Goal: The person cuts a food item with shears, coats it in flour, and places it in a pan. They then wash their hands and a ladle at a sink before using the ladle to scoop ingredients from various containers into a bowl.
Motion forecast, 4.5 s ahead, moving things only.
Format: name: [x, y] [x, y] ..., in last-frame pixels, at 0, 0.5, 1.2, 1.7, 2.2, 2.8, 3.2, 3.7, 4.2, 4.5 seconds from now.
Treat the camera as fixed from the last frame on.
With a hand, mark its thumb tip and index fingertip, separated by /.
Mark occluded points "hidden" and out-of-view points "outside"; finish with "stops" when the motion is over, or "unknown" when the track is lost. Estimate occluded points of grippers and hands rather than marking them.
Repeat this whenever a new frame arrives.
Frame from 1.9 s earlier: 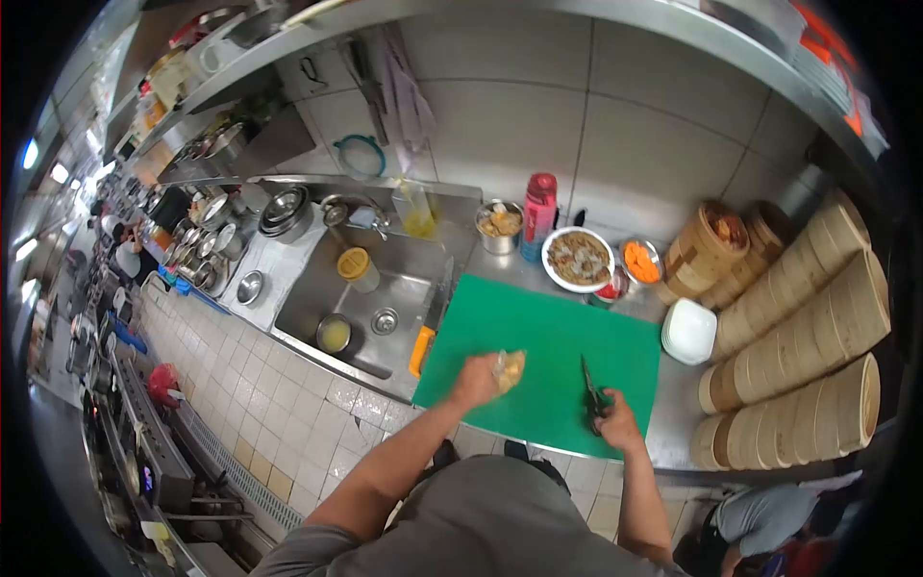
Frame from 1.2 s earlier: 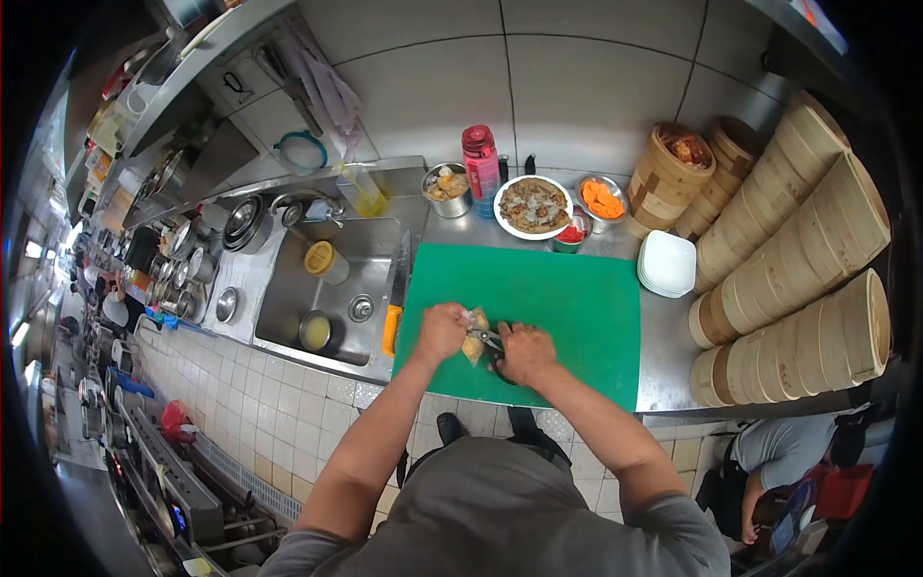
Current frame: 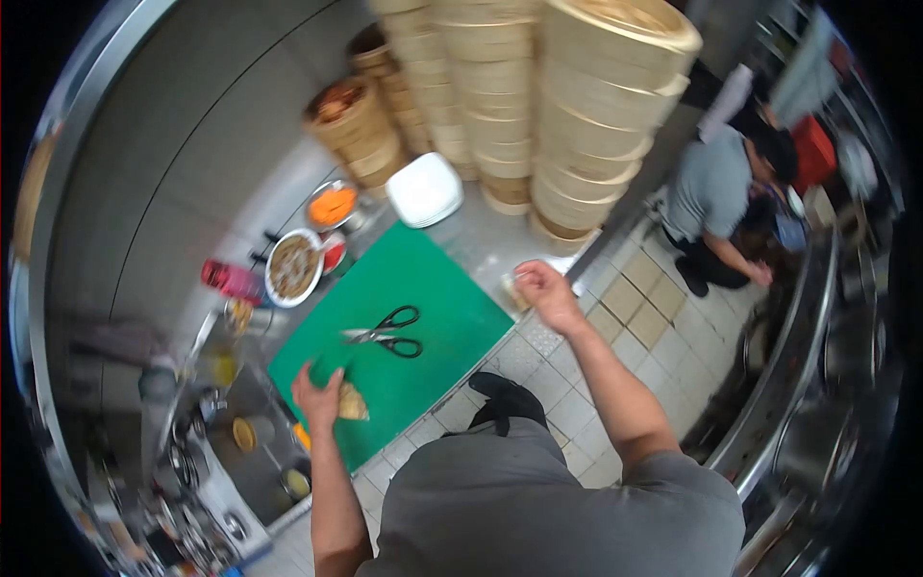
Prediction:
raw marinated meat: [350, 402] [348, 396] [340, 534] outside outside outside outside outside outside outside
small clear plastic bag: [350, 402] [352, 400] [340, 534] outside outside outside outside outside outside outside
metal bowl of flour: hidden hidden [174, 519] [174, 519] [174, 519] [173, 519] [162, 515] [190, 531] stops
left hand: [341, 375]/[314, 365] [358, 400]/[339, 380] [329, 539]/[322, 530] outside outside outside outside outside outside outside
right hand: [519, 287]/[518, 279] [573, 345]/[570, 338] [349, 534]/[318, 520] outside [229, 566]/[232, 565] [172, 516]/[174, 515] [169, 517]/[167, 515] [191, 530]/[188, 524] [179, 533]/[178, 533] [172, 530]/[171, 530]

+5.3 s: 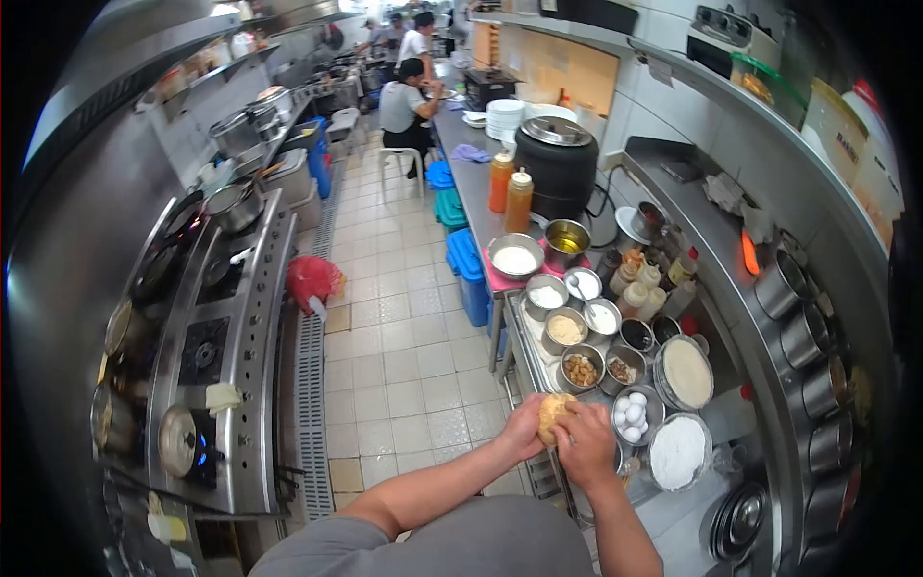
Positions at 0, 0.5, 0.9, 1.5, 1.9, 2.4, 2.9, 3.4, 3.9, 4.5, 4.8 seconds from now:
raw marinated meat: [552, 417] [587, 449] [600, 450] [596, 451] [592, 443] [600, 438] [612, 436] [632, 438] [629, 444] [637, 450] [652, 445]
small clear plastic bag: [552, 417] [588, 450] [600, 451] [596, 451] [592, 443] [600, 438] [611, 434] [632, 434] [629, 439] [640, 446] [650, 441]
left hand: [544, 396]/[555, 397] [572, 430]/[586, 430] [588, 425]/[603, 427] [594, 430]/[601, 433] [589, 420]/[597, 420] [595, 416]/[603, 417] [605, 414]/[615, 412] [619, 428]/[623, 427] [621, 431]/[625, 434] [631, 422]/[640, 426] [629, 414]/[646, 420]
right hand: [555, 431]/[559, 417] [593, 477]/[598, 471] [617, 463]/[616, 446] [602, 471]/[608, 433] [595, 460]/[604, 433] [601, 455]/[610, 417] [611, 453]/[620, 423] [629, 451]/[640, 423] [625, 457]/[640, 429] [641, 461]/[651, 443] [657, 459]/[669, 440]

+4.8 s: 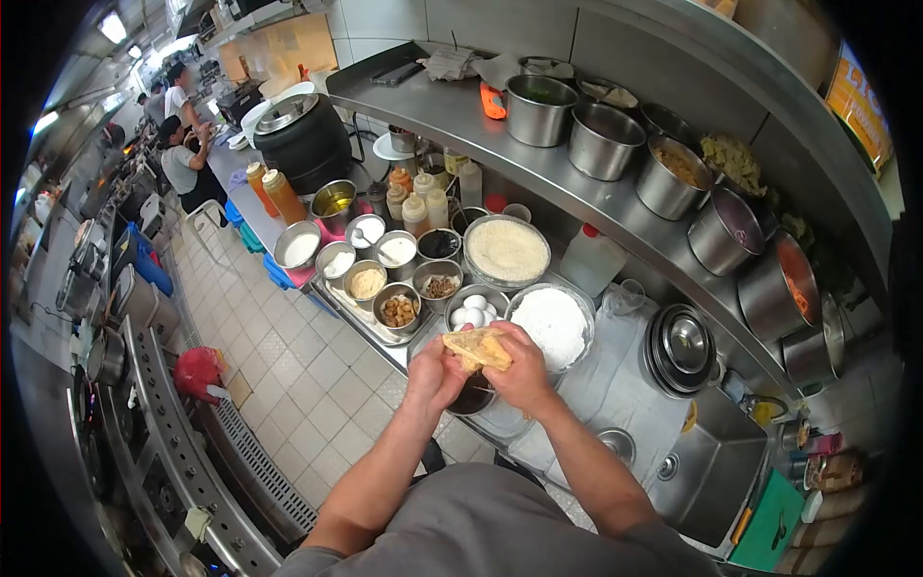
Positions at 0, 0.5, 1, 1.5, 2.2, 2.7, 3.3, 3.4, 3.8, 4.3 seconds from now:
raw marinated meat: [480, 349] [524, 327] [550, 338] [559, 340] [536, 339] [625, 426] [718, 522] [729, 534] [748, 566] outside
small clear plastic bag: [473, 348] [471, 338] [498, 372] [621, 456] outside outside outside outside hidden hidden
metal bowl of flour: [549, 327] [549, 327] [549, 327] [549, 327] [538, 334] [630, 422] [726, 520] [737, 532] [757, 562] outside
left hand: [436, 333]/[462, 327] [432, 334]/[457, 323] [463, 360]/[489, 353] [565, 406]/[570, 408] [516, 351]/[523, 346] [630, 488]/[632, 466] [716, 528]/[715, 511] [725, 540]/[723, 524] [748, 571]/[743, 561] outside
right hand: [488, 363]/[488, 337] [527, 336]/[528, 314] [563, 342]/[574, 312] [625, 466]/[626, 456] outside outside outside outside [735, 561]/[737, 553] outside

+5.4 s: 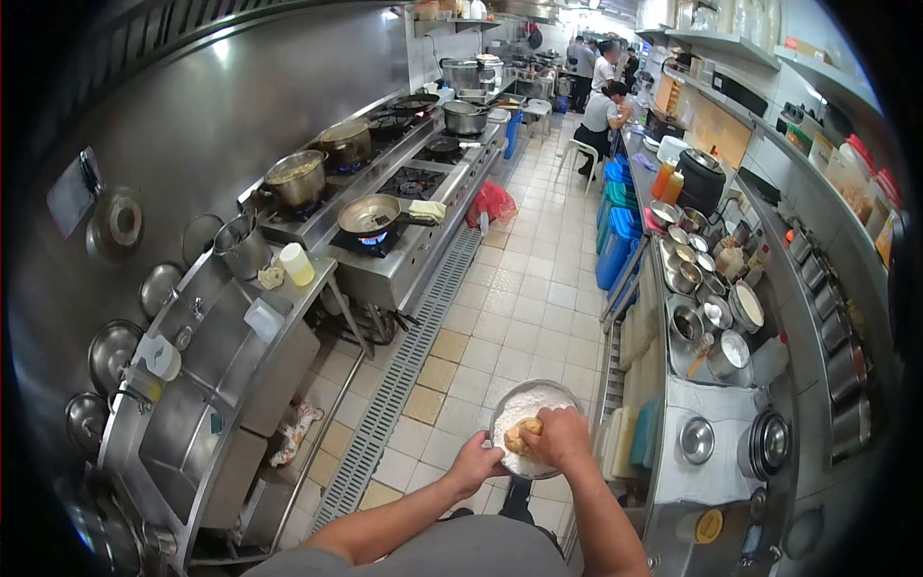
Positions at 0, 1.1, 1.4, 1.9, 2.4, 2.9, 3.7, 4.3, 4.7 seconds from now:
raw marinated meat: [522, 434] [588, 221] [601, 174] [595, 147] [584, 137] [571, 126] [555, 109] [545, 116] [542, 120]
metal bowl of flour: [535, 427] [592, 216] [597, 182] [592, 151] [583, 140] [571, 126] [550, 112] [542, 116] [540, 117]
left hand: [504, 452]/[503, 437] [572, 239]/[571, 238] [582, 203]/[580, 202] [582, 171]/[578, 170] [574, 155]/[571, 156] [562, 140]/[560, 141] [548, 129]/[542, 130] [542, 132]/[535, 137] [541, 133]/[535, 136]
right hand: [525, 433]/[543, 425] [593, 228]/[592, 225] [607, 176]/[609, 175] [599, 149]/[596, 147] [584, 145]/[583, 140] [574, 134]/[575, 134] [550, 115]/[546, 113] [545, 125]/[540, 123] [547, 125]/[543, 127]

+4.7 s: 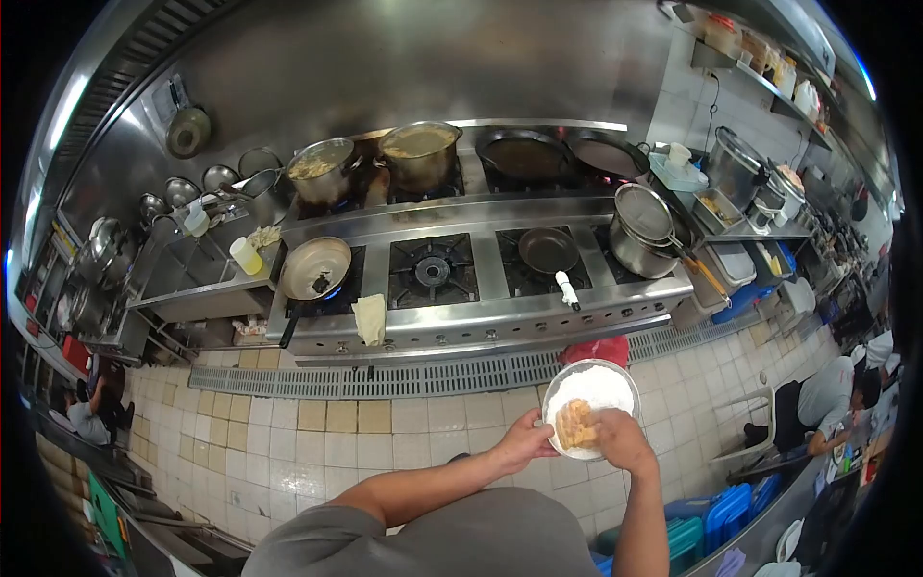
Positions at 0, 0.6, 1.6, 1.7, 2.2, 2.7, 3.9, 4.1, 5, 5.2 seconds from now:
raw marinated meat: [575, 423] [590, 417] [581, 416] [581, 421] [605, 414] [626, 408] [589, 390] [592, 393] [605, 402] [626, 392]
right hand: [594, 433]/[592, 424] [610, 406]/[616, 400] [588, 411]/[588, 401] [595, 418]/[594, 408] [613, 401]/[617, 396] [646, 389]/[648, 388] [595, 409]/[595, 404] [594, 396]/[594, 394] [610, 397]/[618, 385] [629, 377]/[635, 365]

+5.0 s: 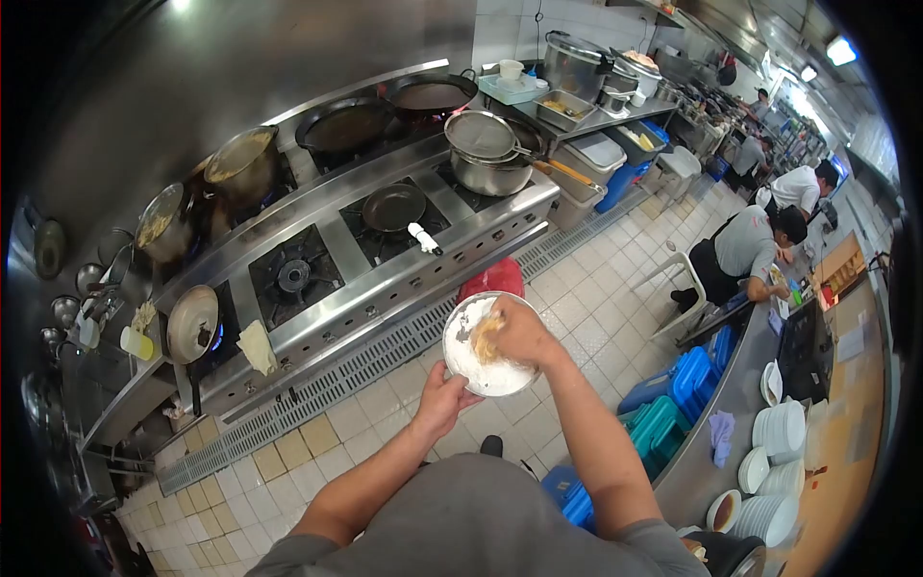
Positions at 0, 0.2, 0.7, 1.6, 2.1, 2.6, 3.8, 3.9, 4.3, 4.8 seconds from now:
raw marinated meat: [487, 339] [505, 320] [472, 354] [465, 349] [491, 340] [510, 341] [483, 336] [493, 339] [482, 332] [478, 345]
metal bowl of flour: [492, 343] [490, 344] [479, 342] [479, 340] [484, 340] [492, 345] [485, 341] [488, 341] [465, 335] [486, 342]
left hand: [467, 378]/[462, 360] [464, 376]/[459, 360] [457, 375]/[452, 360] [453, 376]/[449, 360] [458, 376]/[453, 357] [466, 377]/[464, 359] [460, 375]/[457, 356] [461, 376]/[457, 357] [442, 369]/[439, 354] [457, 374]/[455, 356]
right hand: [490, 332]/[494, 316] [500, 305]/[503, 290] [479, 348]/[477, 343] [477, 337]/[482, 333] [474, 351]/[470, 338] [474, 355]/[479, 347] [487, 305]/[494, 300] [473, 325]/[478, 318] [476, 375]/[470, 369] [485, 331]/[474, 319]

